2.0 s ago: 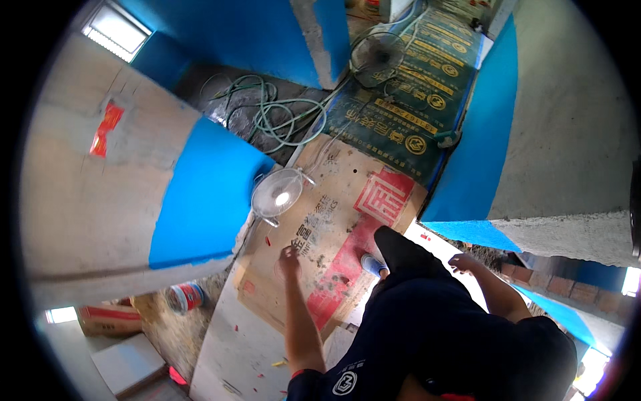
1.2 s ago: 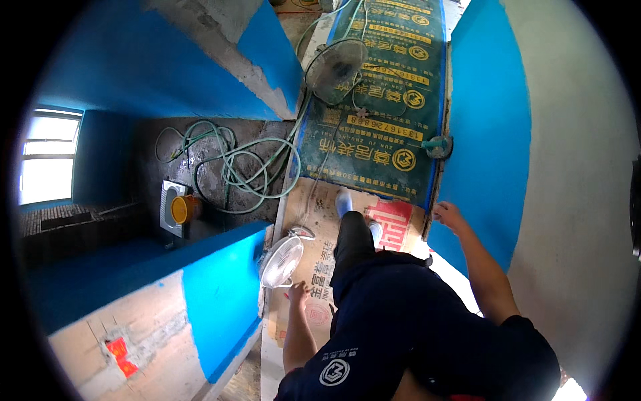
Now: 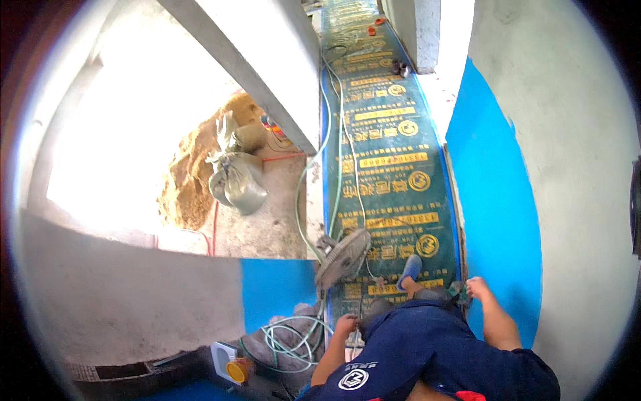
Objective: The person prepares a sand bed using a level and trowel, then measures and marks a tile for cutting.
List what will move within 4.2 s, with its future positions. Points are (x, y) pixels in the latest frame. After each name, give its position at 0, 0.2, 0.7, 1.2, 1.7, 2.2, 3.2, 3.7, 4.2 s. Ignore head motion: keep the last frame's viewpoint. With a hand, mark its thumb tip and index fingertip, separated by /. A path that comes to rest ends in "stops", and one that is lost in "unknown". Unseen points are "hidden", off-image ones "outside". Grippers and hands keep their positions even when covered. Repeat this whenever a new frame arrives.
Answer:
left hand: (355, 322)/(355, 317) (355, 278)/(357, 269) (363, 206)/(360, 210) (410, 47)/(410, 43) (325, 91)/(323, 98) (318, 44)/(319, 47) (316, 24)/(315, 26) outside (323, 2)/(324, 3)
right hand: (467, 281)/(465, 286) (468, 230)/(469, 232) (445, 81)/(418, 85) (401, 51)/(390, 53) (385, 14)/(383, 20) (400, 45)/(403, 50) (371, 4)/(372, 6) (356, 7)/(358, 9) outside

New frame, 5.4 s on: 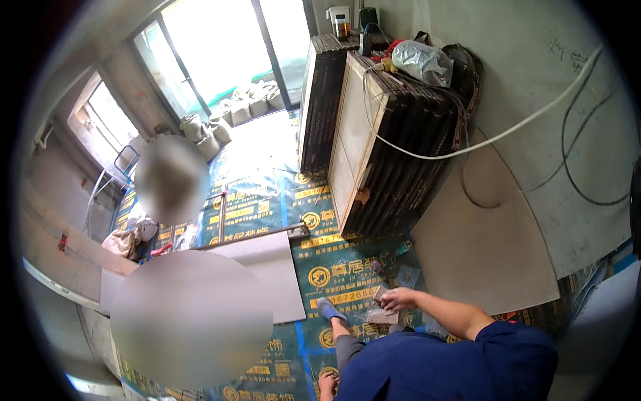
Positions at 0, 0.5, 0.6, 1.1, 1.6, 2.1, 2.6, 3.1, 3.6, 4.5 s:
white charging cable with blue plug: hidden (367, 27) (367, 27) (367, 27) (367, 27) (367, 27) (367, 27) (368, 25) (372, 26) (400, 20)
left hand: (335, 376)/(336, 373) (272, 312)/(273, 310) (267, 302)/(268, 300) (276, 261)/(277, 265) (276, 209)/(278, 214) (288, 159)/(289, 163) (287, 104)/(290, 105) (354, 58)/(358, 46) (370, 57)/(371, 49) (370, 58)/(373, 51)
right hand: (384, 298)/(382, 301) (383, 268)/(384, 272) (379, 266)/(380, 271) (349, 242)/(355, 246) (323, 198)/(328, 202) (326, 131)/(328, 136) (361, 40)/(365, 44) (366, 35)/(374, 38) (366, 38)/(373, 40) (406, 27)/(418, 30)

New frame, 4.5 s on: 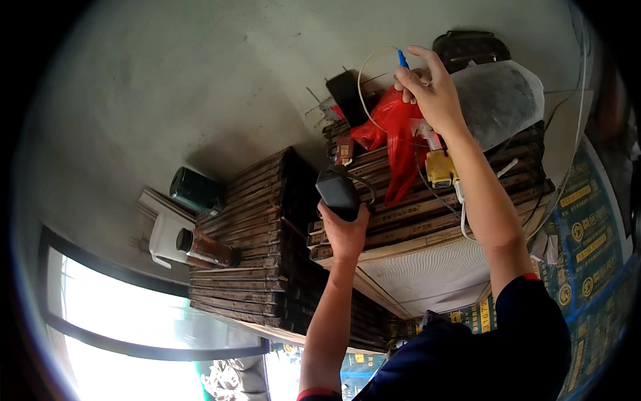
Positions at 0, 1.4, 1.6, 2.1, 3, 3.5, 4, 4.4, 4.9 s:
black power bank: (339, 192) (369, 175) stops
white charging cable with blue plug: (365, 68) (435, 126) (427, 155) (412, 170) (404, 177) (381, 178) (379, 177) (384, 179) (406, 161)
black smartphone with gold-edged case: (348, 98) (325, 88) (314, 92) (316, 101) (312, 94) (310, 80) (314, 78) (324, 79) (336, 89)
left hand: (363, 206)/(333, 196) (337, 83)/(318, 92) (294, 81)/(315, 95) (303, 88)/(320, 97) (319, 86)/(316, 93) (357, 96)/(289, 98) (361, 97)/(294, 89) (301, 96)/(307, 87) (319, 102)/(325, 97)
right hand: (401, 70)/(405, 58) (409, 67)/(404, 78) (377, 105)/(382, 106) (367, 120)/(375, 116) (366, 124)/(373, 121) (363, 136)/(360, 136) (364, 136)/(363, 136) (359, 131)/(356, 137) (369, 121)/(367, 132)

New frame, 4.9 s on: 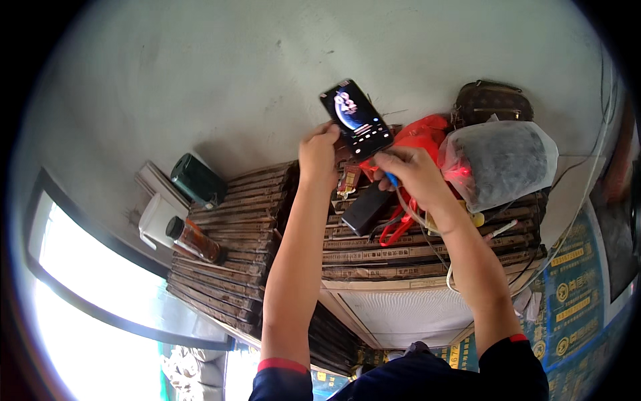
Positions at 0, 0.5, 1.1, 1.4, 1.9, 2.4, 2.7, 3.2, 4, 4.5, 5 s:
white charging cable with blue plug: (409, 209) (426, 186) (387, 176) (387, 176) (387, 176) hidden hidden hidden hidden hidden hidden
black smartphone with gold-edged case: (357, 119) (376, 159) hidden hidden hidden hidden hidden hidden hidden hidden hidden
left hand: (336, 127)/(344, 123) (365, 161)/(372, 167) (309, 334)/(311, 326) (292, 369)/(296, 364) outside/(342, 397) outside outside outside outside outside outside
right hand: (381, 159)/(377, 168) (384, 168)/(391, 181) (424, 129)/(430, 140) (396, 146)/(407, 136) outside (358, 397)/(355, 391) outside outside outside outside unknown

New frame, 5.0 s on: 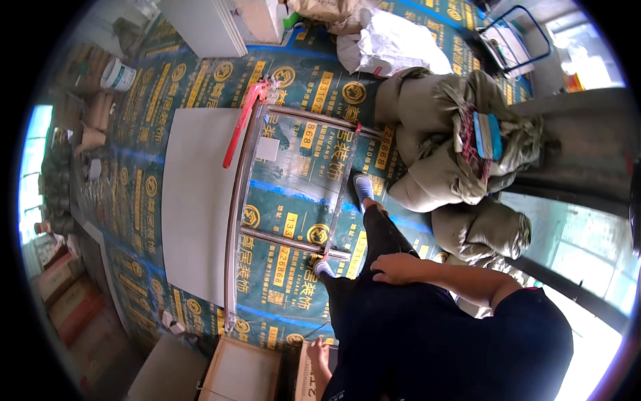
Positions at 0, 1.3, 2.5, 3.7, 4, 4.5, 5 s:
tile cutter's metal guide bar with red clamps: (343, 190) (343, 190) (344, 194) (288, 166) (282, 167) stops
left hand: (321, 335)/(323, 335) (378, 277)/(379, 282) (333, 260)/(329, 266) (274, 239)/(271, 240) (331, 226)/(333, 224) (309, 199)/(310, 197) (310, 176)/(314, 174)
right hand: (378, 276)/(377, 268) (379, 187)/(383, 185) (361, 128)/(366, 120) (313, 111)/(313, 107) (331, 166)/(332, 167) (318, 169)/(319, 169) (343, 165)/(343, 168)

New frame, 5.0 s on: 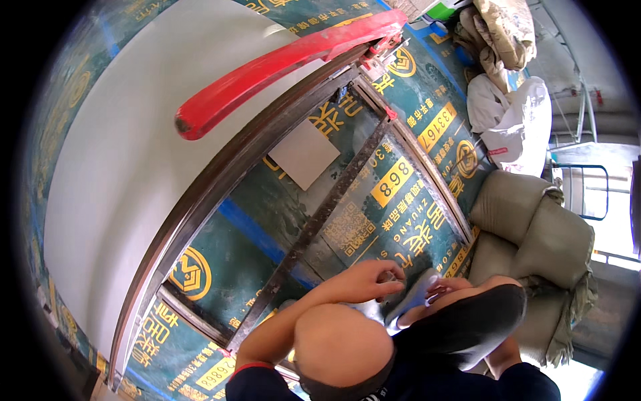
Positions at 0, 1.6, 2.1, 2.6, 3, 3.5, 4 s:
tile cutter's metal guide bar with red clamps: (317, 223) (332, 186) (312, 169) (315, 176) (296, 196) (272, 222) (271, 219)
left hand: (400, 288)/(401, 281) (213, 324)/(233, 320) (197, 318)/(200, 312) (208, 322)/(205, 308) (213, 303)/(215, 295) (213, 290)/(219, 282) (210, 282)/(219, 277)
right hand: (442, 281)/(435, 283) (392, 119)/(390, 124) (377, 99)/(374, 106) (378, 101)/(376, 108) (397, 110)/(388, 108) (402, 100)/(398, 101) (406, 98)/(401, 98)

